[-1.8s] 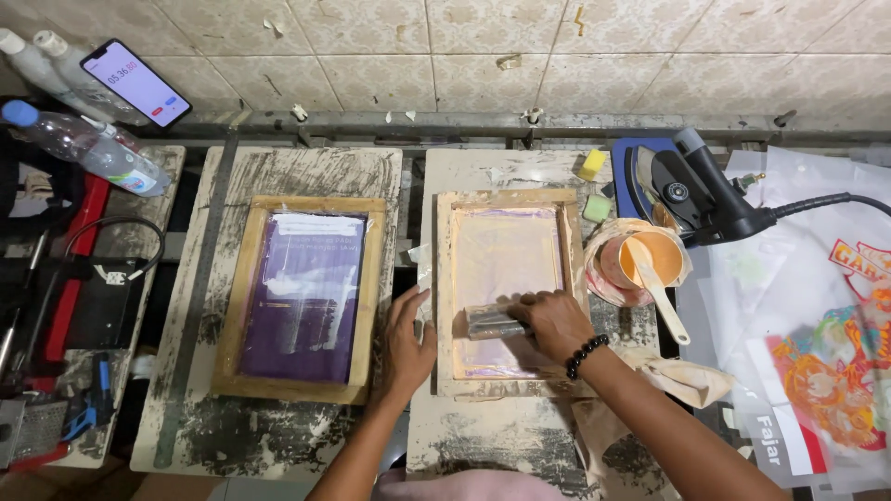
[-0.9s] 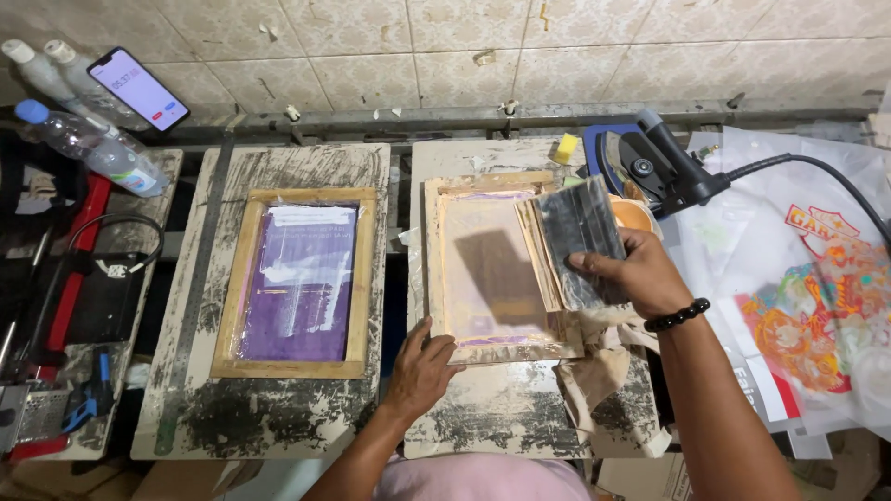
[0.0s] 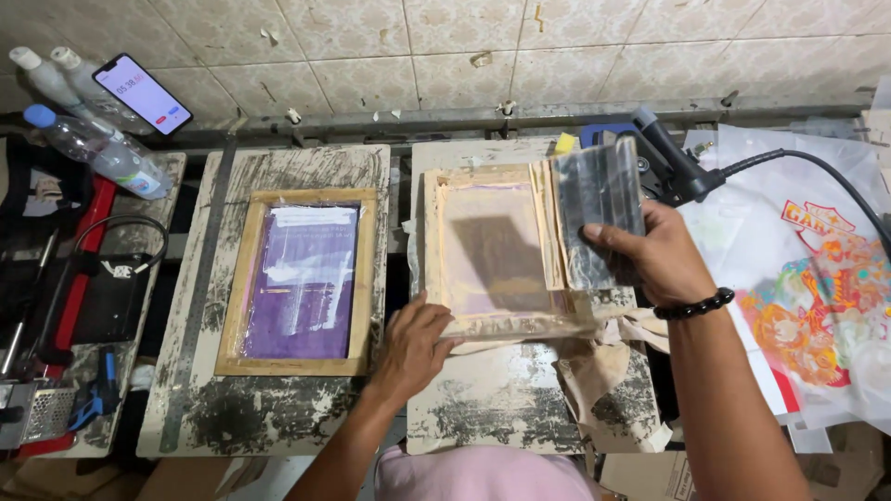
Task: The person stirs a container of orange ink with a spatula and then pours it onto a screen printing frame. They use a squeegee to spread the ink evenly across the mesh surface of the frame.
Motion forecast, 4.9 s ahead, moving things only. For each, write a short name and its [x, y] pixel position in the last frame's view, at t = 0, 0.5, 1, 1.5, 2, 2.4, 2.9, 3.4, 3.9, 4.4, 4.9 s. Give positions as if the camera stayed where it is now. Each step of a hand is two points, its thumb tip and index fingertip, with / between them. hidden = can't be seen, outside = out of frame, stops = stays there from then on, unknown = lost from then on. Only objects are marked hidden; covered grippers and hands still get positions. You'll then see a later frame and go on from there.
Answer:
metal-handled squeegee: [592, 217] [505, 287] [492, 283] [484, 258] [480, 201] [504, 188] [486, 261] [489, 233] [483, 216] [485, 237] [480, 215]
left hand: [460, 338]/[453, 322] [461, 356]/[455, 340] [459, 356]/[456, 335] [459, 354]/[455, 333] [460, 354]/[457, 335] [477, 354]/[456, 308] [507, 289]/[502, 300] [481, 316]/[467, 326] [476, 311]/[464, 323] [462, 302]/[459, 314] [464, 304]/[458, 314]
right hand: [586, 233]/[601, 227] [522, 302]/[517, 283] [509, 293]/[503, 274] [508, 266]/[496, 250] [502, 203]/[484, 182] [516, 199]/[518, 182] [500, 274]/[496, 253] [503, 241]/[489, 220] [495, 216]/[488, 207] [499, 233]/[488, 222] [501, 212]/[484, 203]

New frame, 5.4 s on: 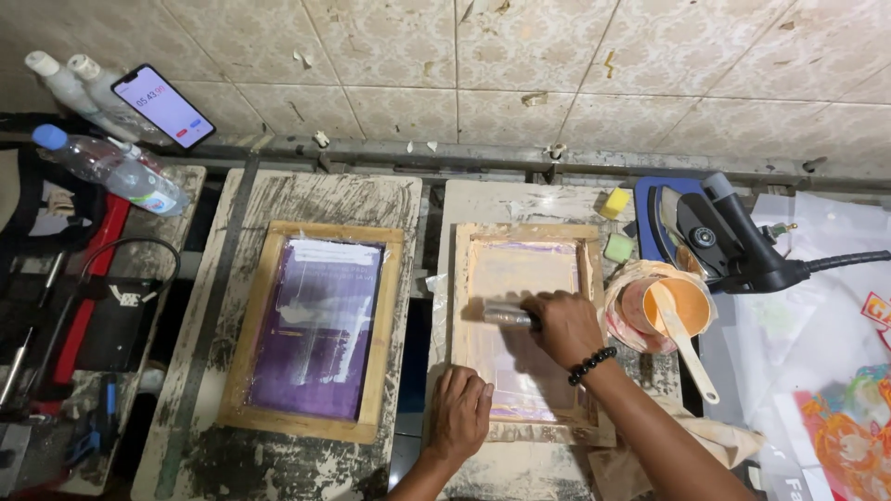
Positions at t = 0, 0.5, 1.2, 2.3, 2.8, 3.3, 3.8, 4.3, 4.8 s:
metal-handled squeegee: [512, 313] [514, 289] [514, 302] [514, 299] [512, 291] [516, 294] [517, 270] [516, 302] [515, 274]
right hand: [538, 314]/[527, 312] [542, 286]/[519, 279] [522, 317]/[519, 293] [522, 315]/[518, 291] [533, 286]/[526, 291] [523, 298]/[520, 283] [536, 270]/[529, 267] [539, 300]/[519, 286] [539, 271]/[521, 263]

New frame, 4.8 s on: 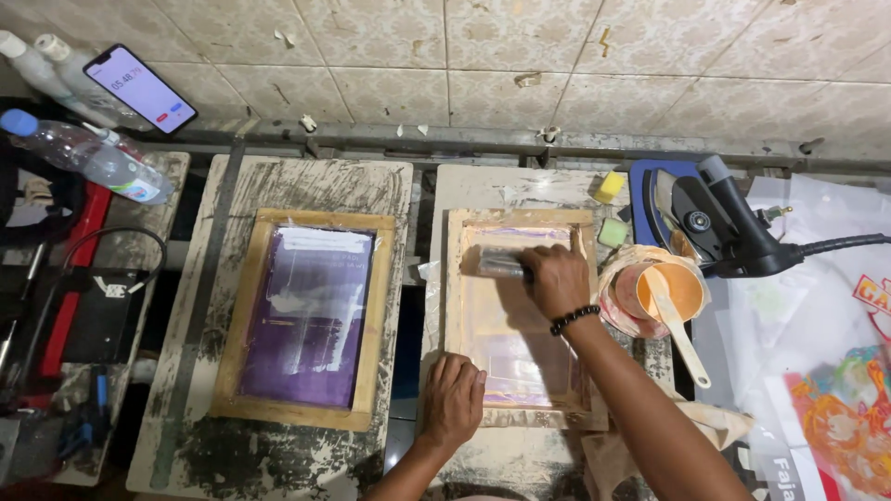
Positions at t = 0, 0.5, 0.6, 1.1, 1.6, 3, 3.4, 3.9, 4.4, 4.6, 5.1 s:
metal-handled squeegee: [508, 262] [510, 327] [511, 288] [509, 267] [508, 330] [510, 315] [509, 267] [513, 275] [511, 263] [509, 299] [509, 283]
right hand: [532, 258]/[514, 250] [535, 327]/[531, 329] [530, 284]/[518, 271] [535, 260]/[515, 255] [528, 325]/[528, 331] [525, 322]/[514, 303] [530, 268]/[522, 266] [526, 279]/[519, 266] [534, 260]/[524, 261] [530, 296]/[528, 300] [517, 295]/[512, 274]

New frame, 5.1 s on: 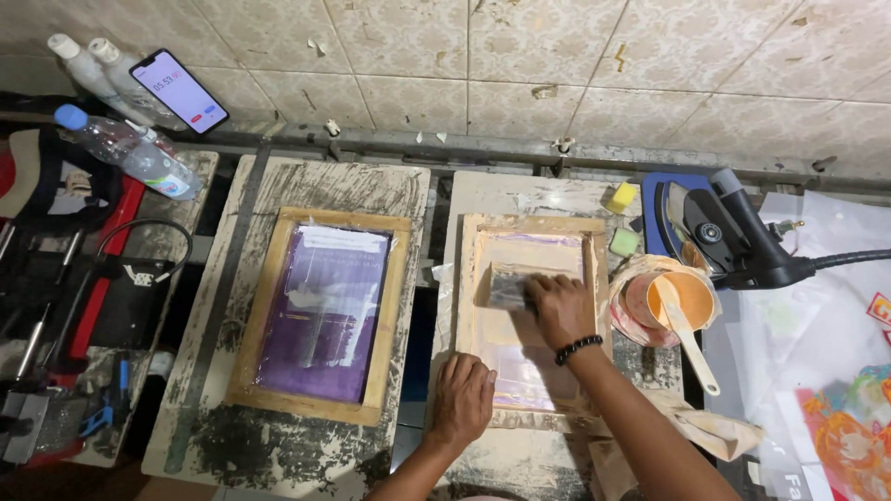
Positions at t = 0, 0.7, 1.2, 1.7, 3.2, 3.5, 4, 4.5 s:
metal-handled squeegee: [521, 288] [517, 340] [517, 311] [519, 295] [527, 298] [522, 327] [523, 326] [521, 300]
right hand: [529, 300]/[525, 279] [542, 335]/[532, 335] [534, 321]/[524, 300] [536, 289]/[538, 292] [547, 293]/[532, 288] [545, 326]/[537, 325] [540, 321]/[539, 326] [534, 309]/[525, 293]

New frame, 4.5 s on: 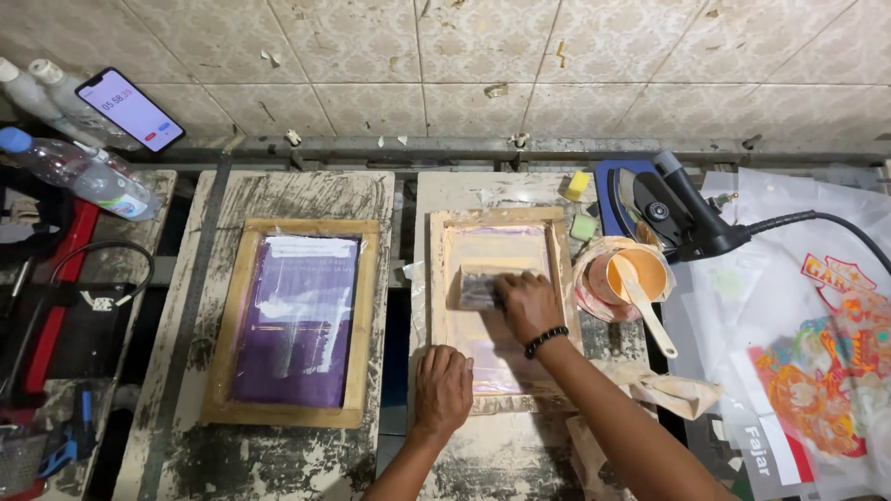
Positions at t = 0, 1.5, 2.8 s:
metal-handled squeegee: [490, 289] [485, 253] [489, 281]
right hand: [503, 297]/[494, 282] [510, 252]/[506, 258] [509, 279]/[506, 284]

